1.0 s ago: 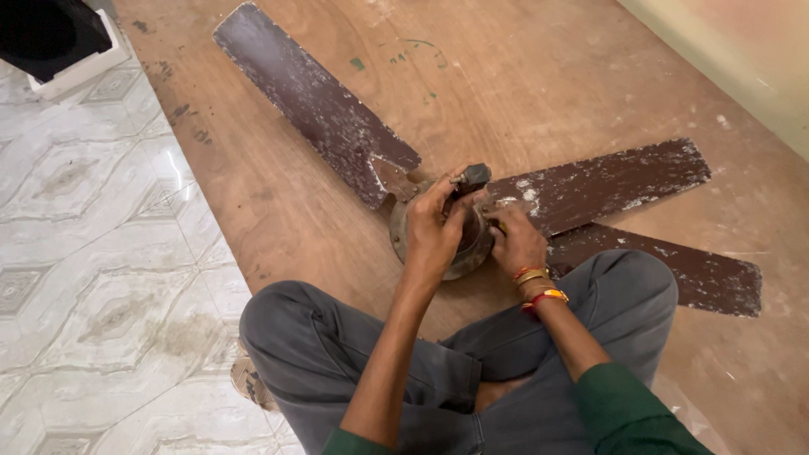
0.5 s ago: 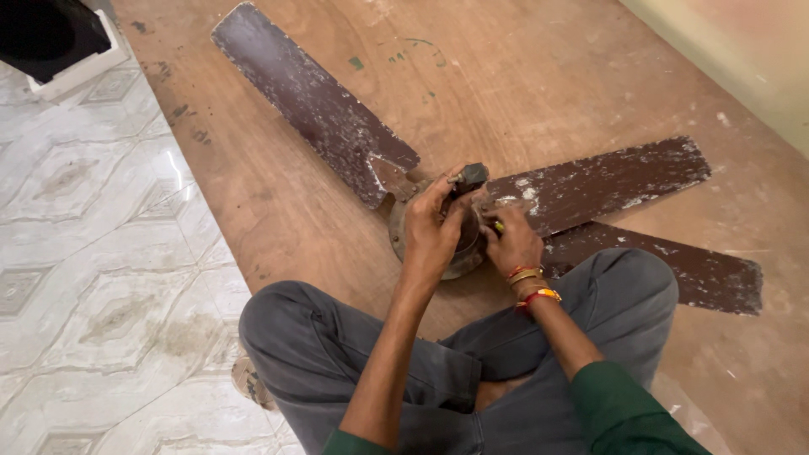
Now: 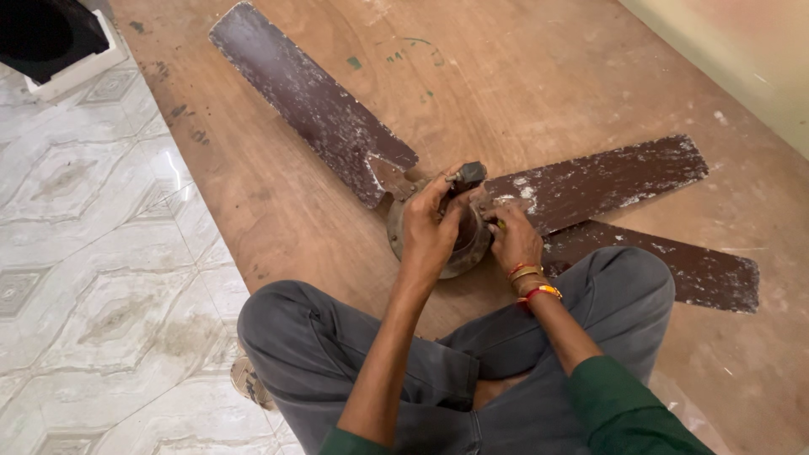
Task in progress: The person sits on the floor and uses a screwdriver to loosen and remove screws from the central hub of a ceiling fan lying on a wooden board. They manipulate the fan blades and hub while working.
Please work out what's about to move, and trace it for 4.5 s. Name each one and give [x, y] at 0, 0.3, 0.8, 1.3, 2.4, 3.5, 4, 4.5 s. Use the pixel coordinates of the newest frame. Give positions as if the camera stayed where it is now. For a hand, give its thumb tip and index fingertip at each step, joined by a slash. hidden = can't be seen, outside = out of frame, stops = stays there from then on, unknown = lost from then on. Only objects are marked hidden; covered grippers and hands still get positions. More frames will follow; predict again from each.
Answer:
small yellow-green screwdriver: [498, 224] [501, 228] [497, 252] [468, 302] [494, 205] stops
small dark screw: hidden hidden [476, 255] hidden [466, 303] stops
right hand: [490, 227]/[488, 216] [489, 226]/[491, 214] [495, 251]/[485, 241] [467, 304]/[464, 297] [476, 206]/[484, 197] [478, 208]/[489, 203] stops

